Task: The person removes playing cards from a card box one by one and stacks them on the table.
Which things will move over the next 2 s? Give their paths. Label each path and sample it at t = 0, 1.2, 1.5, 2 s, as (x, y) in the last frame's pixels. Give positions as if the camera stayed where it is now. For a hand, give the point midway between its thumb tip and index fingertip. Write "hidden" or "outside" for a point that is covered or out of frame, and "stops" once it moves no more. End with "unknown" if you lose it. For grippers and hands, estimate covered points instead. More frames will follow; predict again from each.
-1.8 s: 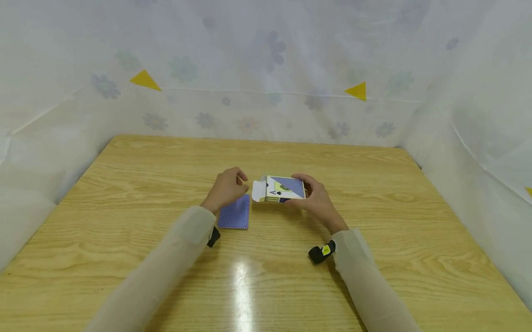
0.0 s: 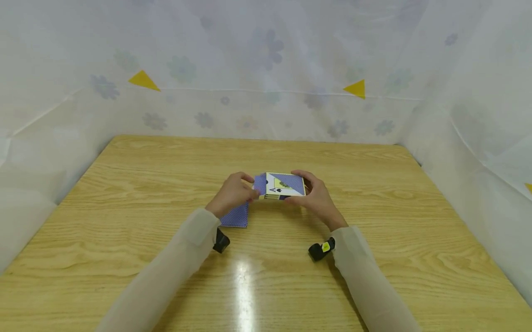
blue-backed playing card: (260, 184) (246, 188) (236, 198) (232, 204)
left hand: (259, 188) (231, 179) (230, 180) (229, 185)

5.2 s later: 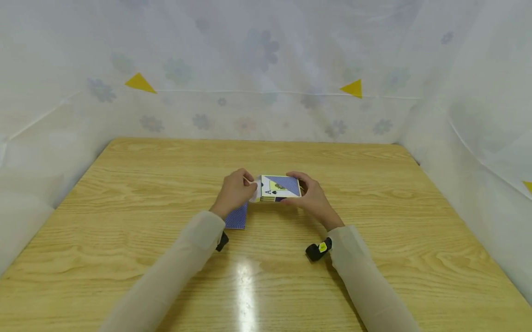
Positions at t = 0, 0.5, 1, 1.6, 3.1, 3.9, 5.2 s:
blue-backed playing card: hidden hidden (261, 185) (260, 184) (231, 202) (233, 206) (233, 212)
left hand: (257, 184) (263, 188) (262, 188) (258, 189) (226, 184) (231, 193) (230, 197)

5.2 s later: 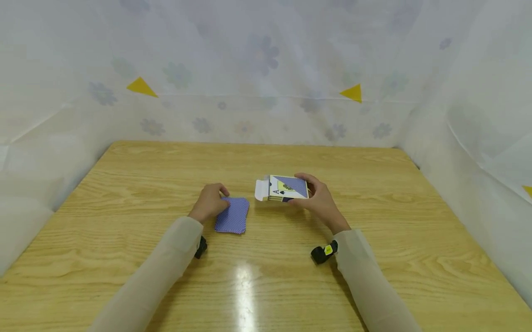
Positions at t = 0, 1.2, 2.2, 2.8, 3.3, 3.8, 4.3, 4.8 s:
blue-backed playing card: hidden hidden (260, 187) (257, 186) (249, 185) (240, 192) (226, 206) (229, 211)
left hand: (230, 200) (260, 189) (258, 190) (249, 187) (233, 185) (224, 183) (223, 186) (226, 192)

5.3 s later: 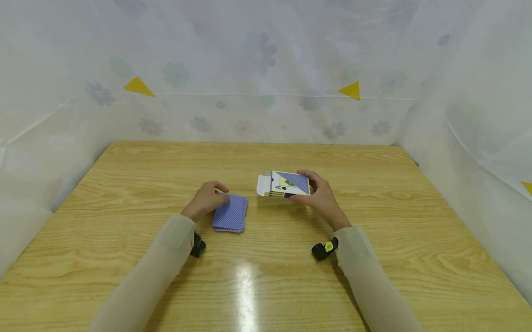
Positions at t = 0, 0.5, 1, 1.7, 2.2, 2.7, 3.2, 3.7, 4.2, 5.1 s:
blue-backed playing card: hidden hidden hidden hidden hidden hidden (262, 186) (262, 185) (259, 184) (245, 183)
left hand: (230, 196) (230, 200) (229, 201) (242, 187) (257, 184) (265, 190) (262, 187) (259, 186) (250, 185) (229, 181)

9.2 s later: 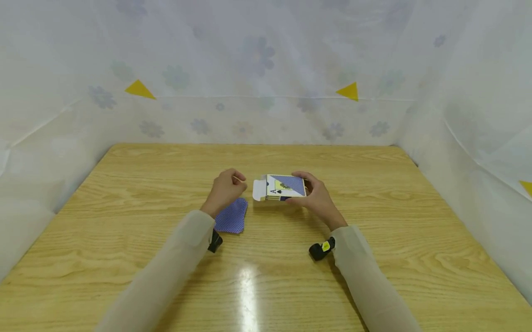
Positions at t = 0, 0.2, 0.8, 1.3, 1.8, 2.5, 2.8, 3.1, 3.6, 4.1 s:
blue-backed playing card: hidden hidden hidden (262, 185) (261, 185) (252, 182) (245, 182) (241, 179) (232, 192) (225, 205)
left hand: (247, 183) (253, 183) (265, 186) (264, 187) (258, 188) (236, 182) (230, 179) (225, 178) (219, 179) (221, 186)

